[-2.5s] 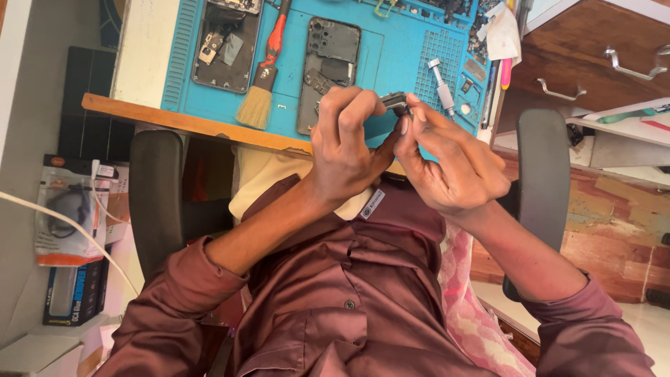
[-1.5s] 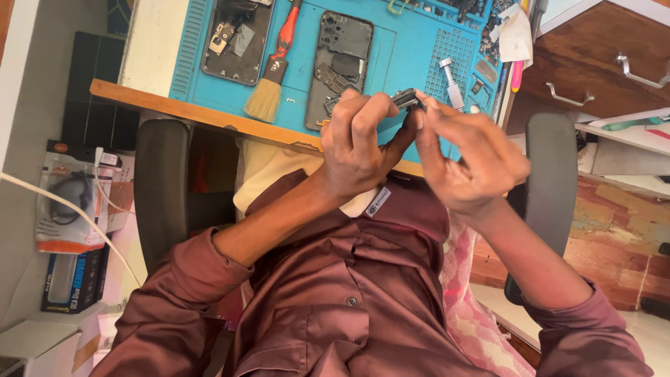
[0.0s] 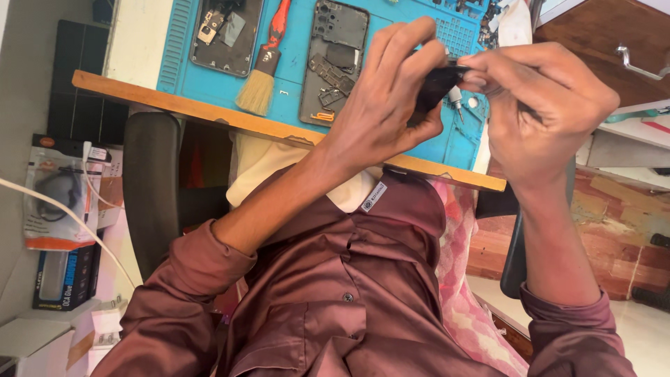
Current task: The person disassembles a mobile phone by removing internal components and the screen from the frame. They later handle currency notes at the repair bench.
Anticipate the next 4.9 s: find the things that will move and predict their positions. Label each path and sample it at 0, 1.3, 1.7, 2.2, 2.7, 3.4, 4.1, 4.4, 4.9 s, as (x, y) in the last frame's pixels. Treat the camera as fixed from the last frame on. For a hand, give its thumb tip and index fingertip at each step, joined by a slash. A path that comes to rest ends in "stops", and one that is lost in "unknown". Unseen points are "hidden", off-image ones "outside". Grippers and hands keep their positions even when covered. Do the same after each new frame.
phone frame with silver plate: (442, 71) (438, 69) (440, 63) (437, 74) (456, 87) (421, 95) (410, 97) (407, 104) (392, 88)
phone screen with orange flex cable: (435, 88) (433, 87) (433, 83) (434, 87) (452, 96) (397, 99) (398, 111) (399, 115) (379, 103)
thin metal pry blade: (462, 71) (455, 76) (460, 68) (455, 72) (448, 83) (437, 98) hidden hidden hidden
left hand: (430, 109)/(435, 49) (433, 111)/(439, 35) (433, 106)/(433, 38) (431, 111)/(434, 41) (428, 110)/(447, 61) (418, 129)/(412, 63) (427, 93)/(418, 59) (417, 90)/(423, 73) (380, 49)/(383, 25)
right hand: (494, 66)/(476, 56) (475, 70)/(470, 69) (490, 79)/(474, 69) (484, 78)/(470, 65) (515, 95)/(487, 68) (461, 96)/(457, 103) (430, 122)/(439, 120) (428, 133)/(433, 127) (401, 126)/(406, 127)

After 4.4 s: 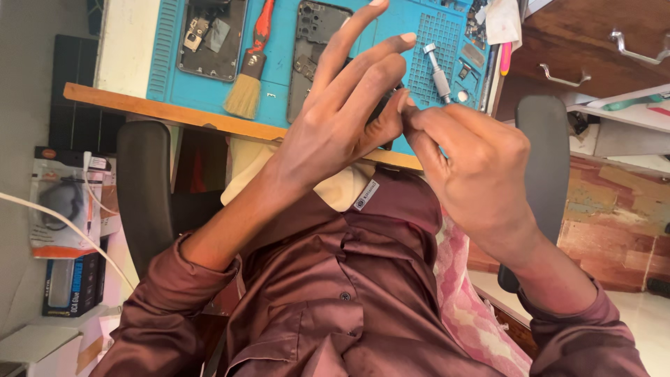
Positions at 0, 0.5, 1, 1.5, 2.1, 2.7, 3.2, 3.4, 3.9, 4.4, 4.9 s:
phone frame with silver plate: (387, 99) (373, 84) (361, 60) (367, 59) (362, 61) (355, 59) (361, 83) (360, 78) (365, 76) (387, 119) (393, 116)
phone screen with orange flex cable: (380, 111) (360, 100) (346, 79) (348, 78) (347, 79) (340, 75) (343, 78) (342, 80) (354, 99) (381, 127) (392, 129)
thin metal pry blade: hidden hidden hidden (389, 126) (386, 127) (384, 126) (388, 124) (389, 130) (456, 58) (406, 116) (402, 115)
left hand: (398, 86)/(400, 68) (359, 47)/(359, 22) (371, 55)/(354, 4) (374, 67)/(358, 7) (369, 62)/(354, 39) (355, 62)/(343, 41) (361, 53)/(346, 34) (363, 63)/(349, 40) (400, 104)/(316, 53) (422, 140)/(374, 132) (426, 144)/(357, 152)
right hand: (411, 127)/(415, 121) (386, 122)/(391, 123) (393, 129)/(391, 120) (392, 140)/(393, 133) (387, 141)/(391, 132) (391, 138)/(397, 133) (393, 136)/(400, 134) (400, 143)/(401, 135) (443, 77)/(454, 33) (418, 109)/(426, 85) (409, 116)/(417, 95)

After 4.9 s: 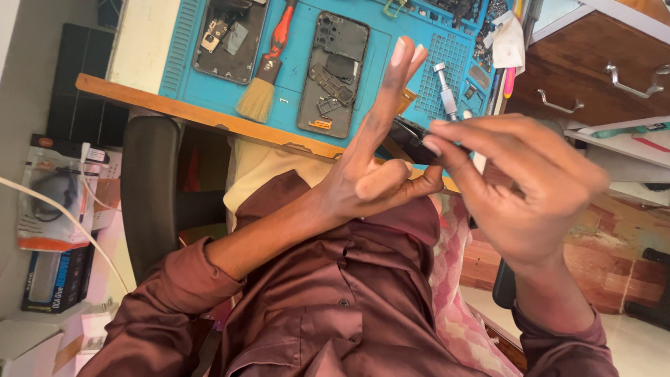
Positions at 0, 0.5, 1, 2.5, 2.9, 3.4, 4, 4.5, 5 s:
phone frame with silver plate: (412, 132) (433, 120) (445, 126) (454, 126) (470, 111) (480, 63) (461, 95) (464, 99) (478, 84)
phone screen with orange flex cable: (410, 145) (433, 133) (446, 136) (447, 135) (475, 115) (489, 63) (467, 98) (474, 100) (462, 111)
left hand: (442, 161)/(375, 164) (468, 144)/(430, 90) (480, 156)/(457, 77) (470, 95)/(489, 116) (472, 98)/(497, 105) (479, 111)/(485, 42) (469, 135)/(473, 83) (466, 142)/(480, 78) (477, 118)/(511, 31)
right hand: (433, 135)/(445, 116) (458, 115)/(467, 97) (472, 101)/(486, 91) (537, 101)/(506, 88) (535, 103)/(501, 89) (499, 72)/(517, 40) (490, 127)/(504, 106) (494, 129)/(510, 106) (533, 95)/(545, 78)

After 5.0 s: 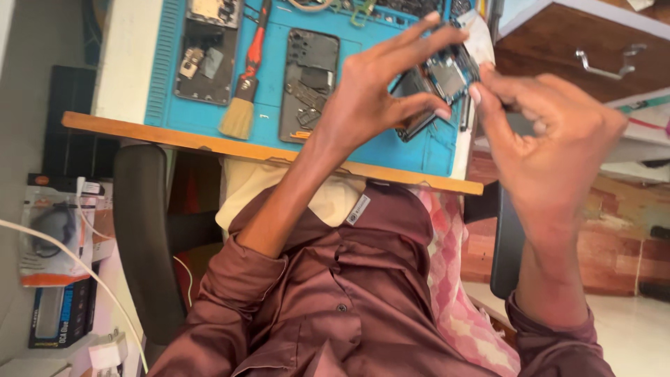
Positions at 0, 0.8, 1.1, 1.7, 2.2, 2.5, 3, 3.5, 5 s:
phone frame with silver plate: (438, 84) (425, 87) (422, 83) (426, 82) (395, 55) (389, 55) (392, 53) (386, 56) (417, 75)
phone screen with orange flex cable: (427, 110) (425, 105) (424, 99) (428, 97) (400, 81) (396, 84) (400, 80) (406, 64) (446, 90)
left hand: (443, 115)/(456, 33) (452, 65)/(446, 23) (447, 65)/(437, 23) (446, 60)/(436, 19) (414, 58)/(391, 3) (402, 62)/(375, 9) (413, 53)/(388, 2) (408, 39)/outside (414, 100)/(442, 11)
right hand: (483, 88)/(490, 71) (460, 100)/(464, 97) (452, 100)/(460, 97) (453, 105)/(457, 100) (407, 126)/(408, 119) (411, 120)/(413, 112) (412, 122)/(412, 118) (408, 126)/(412, 128) (397, 142)/(431, 69)

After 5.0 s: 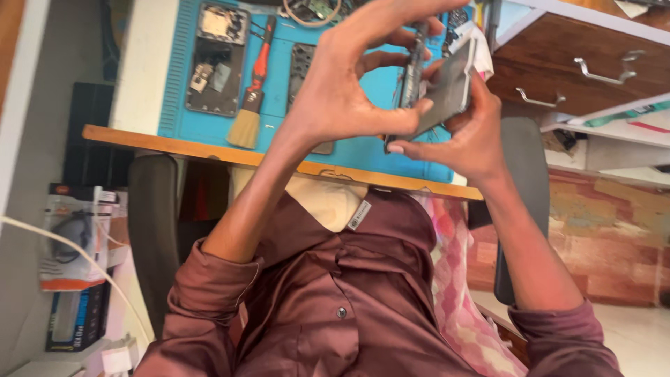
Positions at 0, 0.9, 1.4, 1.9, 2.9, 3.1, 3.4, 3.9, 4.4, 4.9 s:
phone frame with silver plate: (412, 82) (358, 117) (338, 139) (324, 135) (275, 94) (268, 88) (285, 64) (247, 75) (204, 74) (191, 74)
phone screen with orange flex cable: (442, 96) (415, 131) (420, 148) (440, 147) (434, 108) (435, 104) (444, 95) (407, 99) (344, 154) (334, 154)
left hand: (410, 106)/(435, 21) (363, 176)/(351, 83) (361, 182)/(344, 99) (351, 183)/(329, 95) (318, 139)/(269, 54) (314, 132)/(264, 53) (312, 110)/(280, 16) (245, 55)/(270, 45) (169, 63)/(245, 63) (145, 71)/(231, 57)
right hand: (395, 146)/(428, 76) (380, 178)/(397, 104) (374, 181)/(399, 109) (384, 179)/(416, 112) (418, 135)/(446, 72) (424, 132)/(449, 69) (432, 123)/(463, 57) (465, 117)/(405, 55) (366, 170)/(361, 172) (356, 166)/(343, 167)

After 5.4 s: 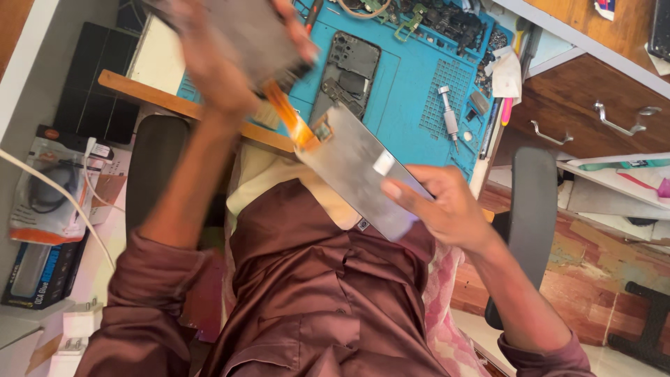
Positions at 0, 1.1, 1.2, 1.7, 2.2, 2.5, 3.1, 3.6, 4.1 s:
phone frame with silver plate: (246, 37) (279, 54) (280, 57) (288, 58) (287, 50) (283, 51) (354, 120) (346, 111) (345, 99)
phone screen with orange flex cable: (362, 170) (608, 92) (651, 163) (621, 153) (616, 111) (581, 120) (485, 94) (417, 93) (417, 93)
left hand: (181, 21)/(263, 13) outside/(296, 14) (226, 0)/(304, 22) (261, 13)/(318, 37) (264, 4)/(317, 29) (270, 9)/(314, 31) (355, 76)/(411, 115) (344, 66)/(400, 97) (343, 50)/(404, 85)
right hand: (388, 188)/(386, 190) (629, 143)/(597, 126) (666, 145)/(643, 133) (603, 172)/(608, 163) (580, 181)/(590, 142) (555, 195)/(563, 143) (470, 157)/(475, 114) (571, 125)/(582, 129) (515, 149)/(515, 155)

